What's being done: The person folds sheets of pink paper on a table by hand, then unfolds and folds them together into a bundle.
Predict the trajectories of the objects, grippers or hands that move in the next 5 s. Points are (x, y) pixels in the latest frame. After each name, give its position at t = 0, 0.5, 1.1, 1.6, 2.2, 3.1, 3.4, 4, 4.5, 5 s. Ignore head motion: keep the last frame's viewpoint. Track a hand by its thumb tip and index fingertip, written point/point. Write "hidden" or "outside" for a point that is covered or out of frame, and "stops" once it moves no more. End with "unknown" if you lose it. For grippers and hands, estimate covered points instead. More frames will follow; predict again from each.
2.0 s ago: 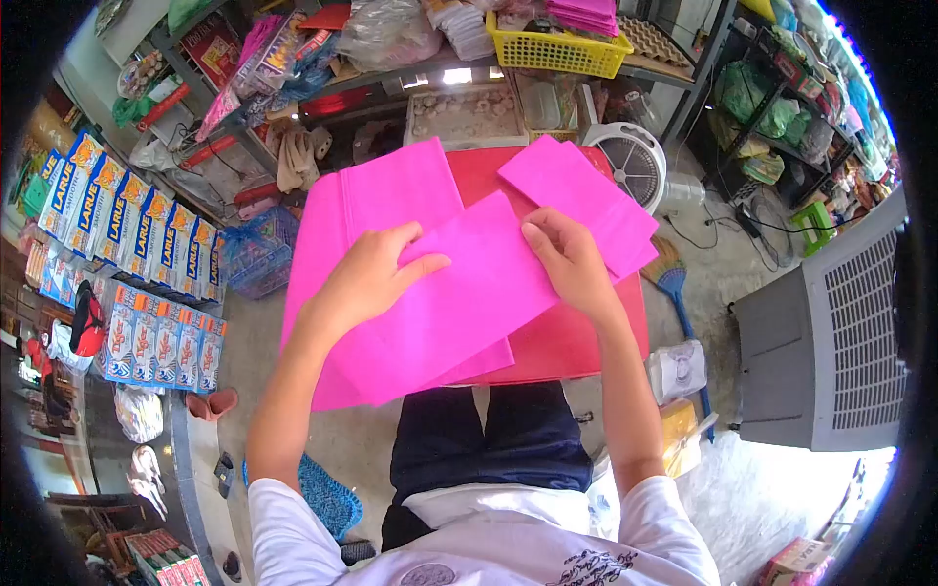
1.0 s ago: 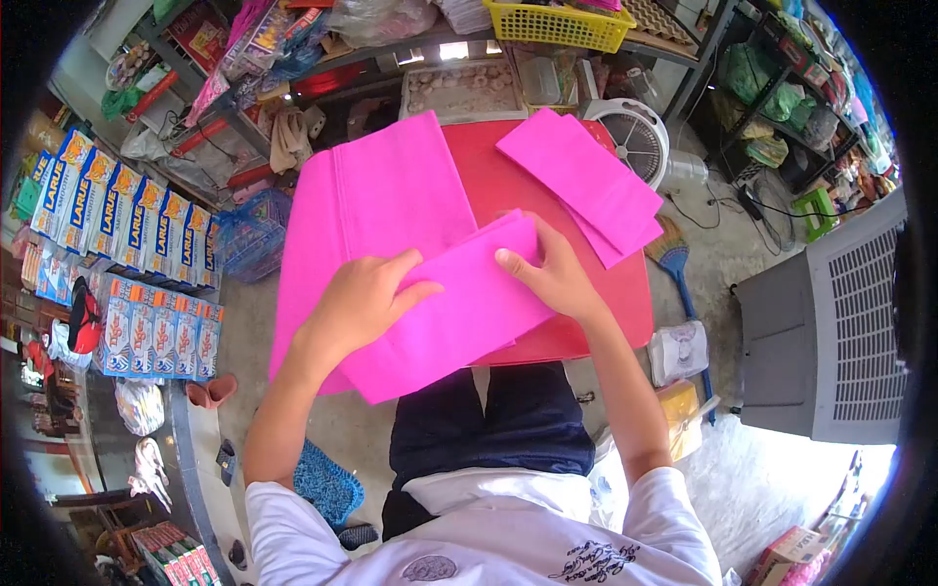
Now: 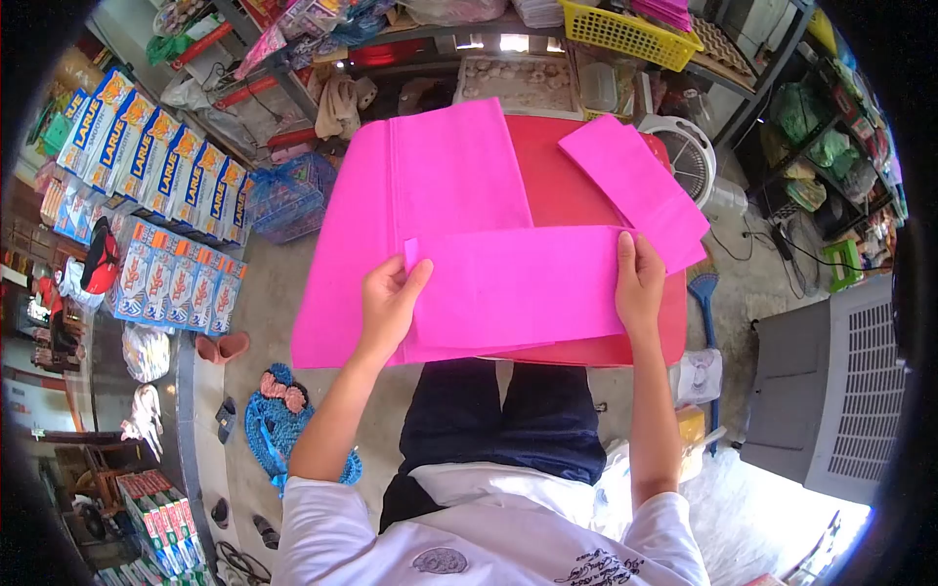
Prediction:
folded pink paper sheet: (517, 286) (528, 319) (533, 314) (523, 305) (520, 304) (486, 351) (510, 313) (547, 250) (548, 248) (553, 238)
left hand: (429, 265)/(432, 260) (439, 306)/(429, 279) (424, 299)/(424, 289) (442, 288)/(444, 286) (426, 282)/(430, 300) (461, 291)/(442, 287) (419, 281)/(418, 271) (442, 251)/(430, 226) (507, 319)/(498, 280) (508, 288)/(503, 249)
right hand: (624, 234)/(623, 259) (640, 253)/(633, 274) (648, 259)/(643, 280) (637, 253)/(630, 275) (624, 253)/(618, 276) (483, 263)/(478, 249) (545, 189)/(534, 197) (581, 162)/(601, 137) (585, 257)/(607, 229) (514, 328)/(525, 278)

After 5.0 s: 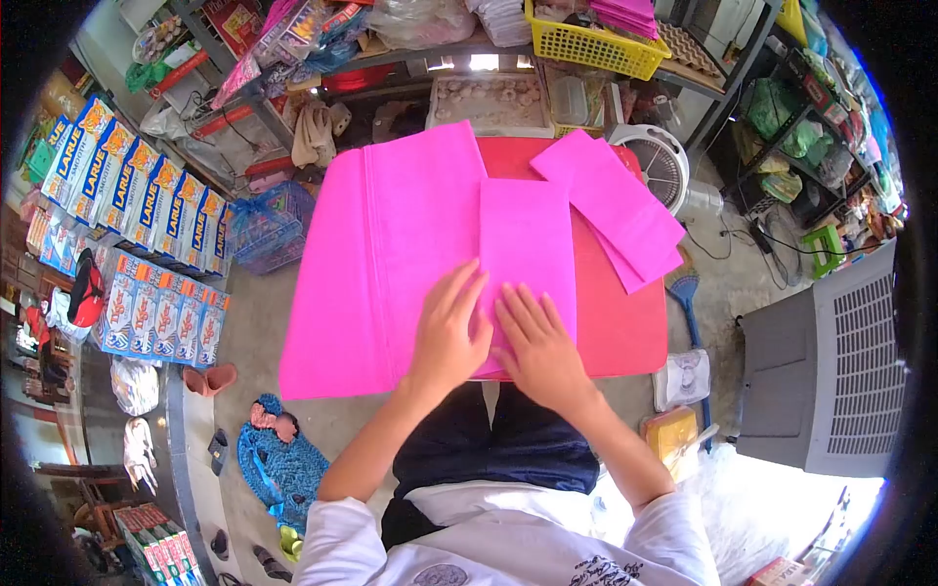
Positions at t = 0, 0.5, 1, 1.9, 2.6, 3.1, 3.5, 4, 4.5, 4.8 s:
folded pink paper sheet: (528, 259) (529, 263) (577, 242) (488, 353) (567, 308) (568, 293) (561, 303) (488, 293) (454, 283) (455, 321)
left hand: (487, 312)/(479, 274) (497, 214)/(488, 229) (547, 226)/(536, 198) (529, 268)/(513, 236) (492, 297)/(484, 285) (430, 311)/(421, 297) (400, 319)/(394, 312) (512, 301)/(492, 206) (368, 237)/(395, 270) (415, 270)/(421, 287)
right hand: (496, 350)/(503, 300) (485, 376)/(495, 322) (640, 241)/(691, 161) (559, 247)/(566, 224) (636, 200)/(635, 195) (700, 184)/(680, 196) (737, 165)/(706, 176) (505, 251)/(497, 225) (536, 178)/(516, 144) (493, 235)/(487, 186)

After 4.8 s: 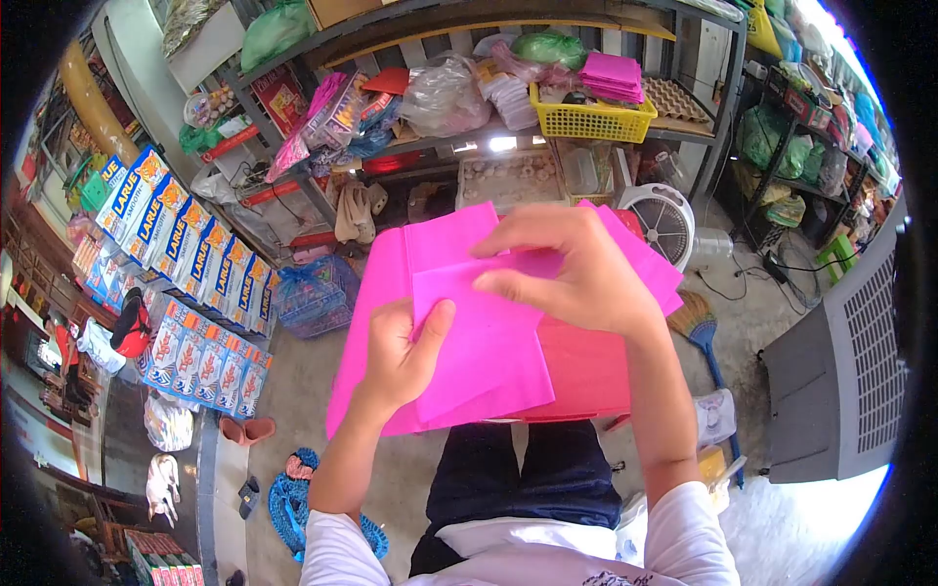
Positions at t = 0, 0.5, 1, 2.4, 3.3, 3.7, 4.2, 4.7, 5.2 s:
folded pink paper sheet: (476, 334) (463, 339) (466, 319) (480, 355) (502, 349) (501, 344) (506, 333) (509, 342) (507, 341)
left hand: (451, 303)/(455, 319) (396, 273)/(399, 276) (360, 278)/(358, 256) (396, 278)/(390, 283) (507, 379)/(500, 328) (536, 391)/(539, 375) (534, 370)/(541, 356) (549, 392)/(551, 347) (552, 391)/(563, 348)
right hand: (494, 276)/(490, 248) (525, 263)/(526, 256) (487, 272)/(478, 274) (571, 324)/(577, 330) (560, 400)/(557, 366) (572, 394)/(567, 367) (576, 370)/(570, 352) (591, 364)/(593, 353) (574, 356)/(580, 335)

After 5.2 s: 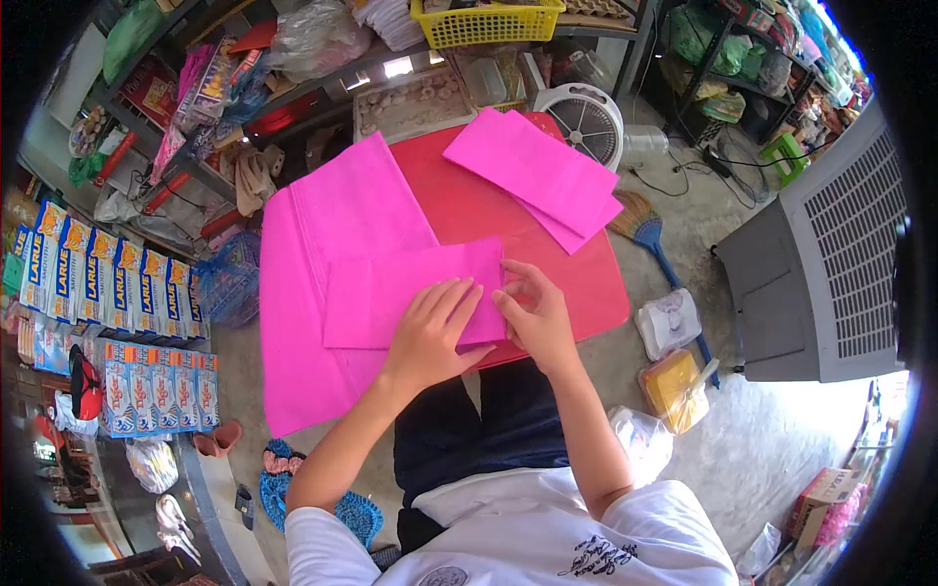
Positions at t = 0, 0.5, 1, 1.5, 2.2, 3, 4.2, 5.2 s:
folded pink paper sheet: (413, 293) (399, 247) (366, 271) (387, 290) (389, 316) (425, 354) (535, 178) (527, 180)
left hand: (481, 340)/(481, 289) (377, 291)/(371, 260) (250, 243)/(260, 232) (443, 350)/(426, 303) (359, 382)/(355, 355) (437, 438)/(381, 406) (394, 290)/(412, 282) (394, 291)/(413, 288)
right hand: (498, 295)/(502, 267) (518, 275)/(530, 233) (470, 291)/(477, 276) (460, 376)/(448, 340) (493, 334)/(496, 325) (510, 386)/(496, 406) (562, 147)/(564, 142) (544, 159)/(566, 151)

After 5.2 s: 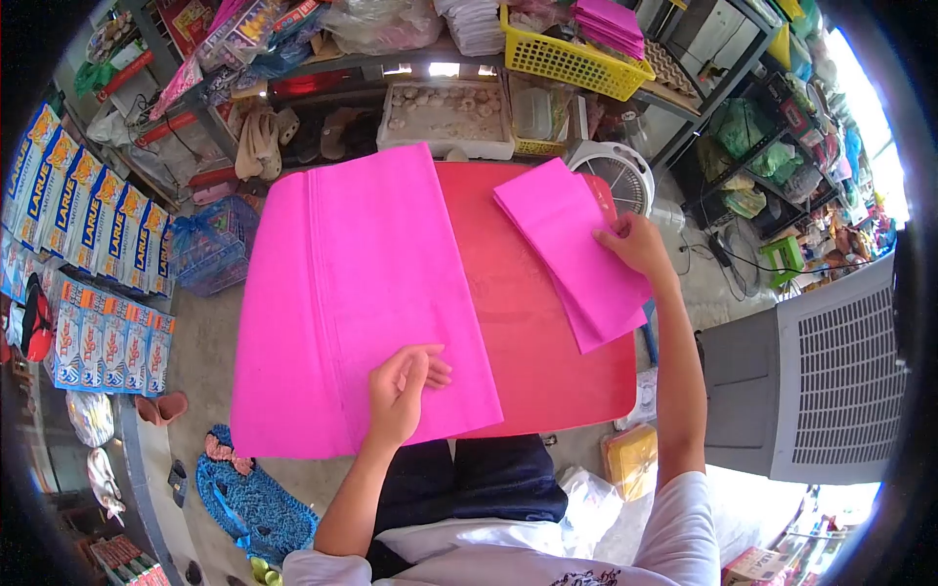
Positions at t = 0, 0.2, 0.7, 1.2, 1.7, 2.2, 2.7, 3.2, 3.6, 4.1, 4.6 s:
folded pink paper sheet: (572, 249) (571, 248) (589, 261) (582, 264) (574, 263) (574, 267) (585, 263) (584, 271) (579, 267) (581, 271) (574, 274)
pile of folded pink papers: (576, 261) (574, 260) (580, 272) (573, 275) (566, 277) (569, 282) hidden hidden hidden hidden hidden
left hand: (423, 354)/(441, 350) (423, 355)/(441, 351) (423, 356)/(441, 352) (427, 356)/(444, 352) (429, 359)/(443, 354) (439, 362)/(446, 352) (593, 315)/(591, 269) (571, 271)/(561, 220) (549, 226)/(533, 177) (576, 271)/(564, 221) (579, 271)/(560, 214)
right hand: (598, 235)/(618, 231) (595, 238)/(618, 237) (618, 249)/(632, 252) (604, 310)/(624, 288) (570, 324)/(586, 296) (570, 328)/(604, 287) (530, 367)/(545, 329) (537, 373)/(543, 337) unknown

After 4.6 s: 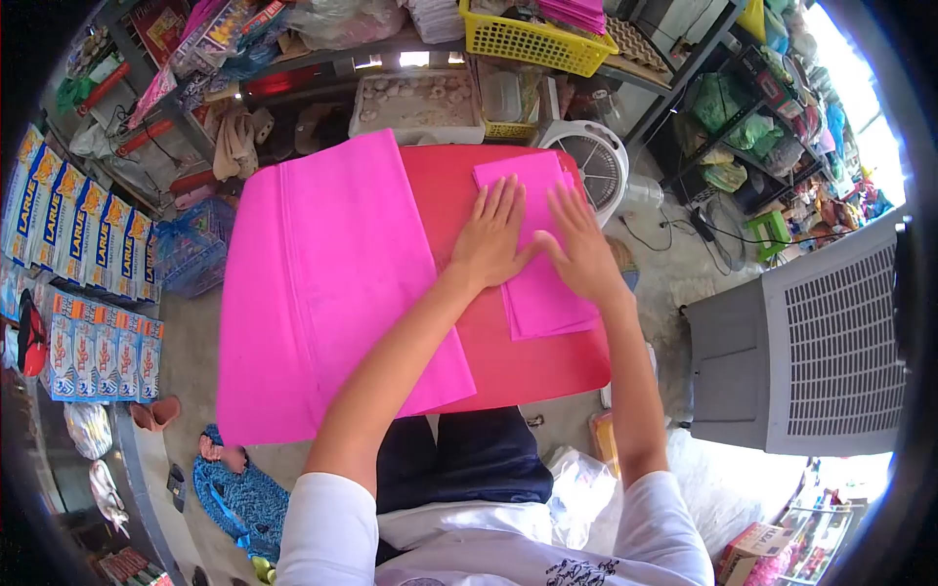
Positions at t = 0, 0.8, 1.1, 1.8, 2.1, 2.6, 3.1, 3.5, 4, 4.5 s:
large pink paper sheet: (363, 264) (363, 264) (363, 264) (371, 294) (371, 300) (370, 289) (370, 290) (372, 290) (376, 295) (389, 291)
left hand: (542, 242)/(519, 186) (442, 267)/(420, 226) (301, 419)/(310, 410) (345, 422)/(345, 428) (347, 414)/(351, 411) (358, 386)/(361, 389) (362, 387)/(360, 394) (367, 385)/(361, 396) (365, 388)/(368, 380) (360, 384)/(358, 403)
right hand: (551, 229)/(568, 194) (539, 297)/(537, 286) (543, 292)/(541, 287) (543, 296)/(540, 290) (431, 373)/(436, 348) (378, 403)/(376, 376) (384, 396)/(382, 388) (387, 394)/(384, 391) (393, 389)/(389, 387) (463, 342)/(441, 342)

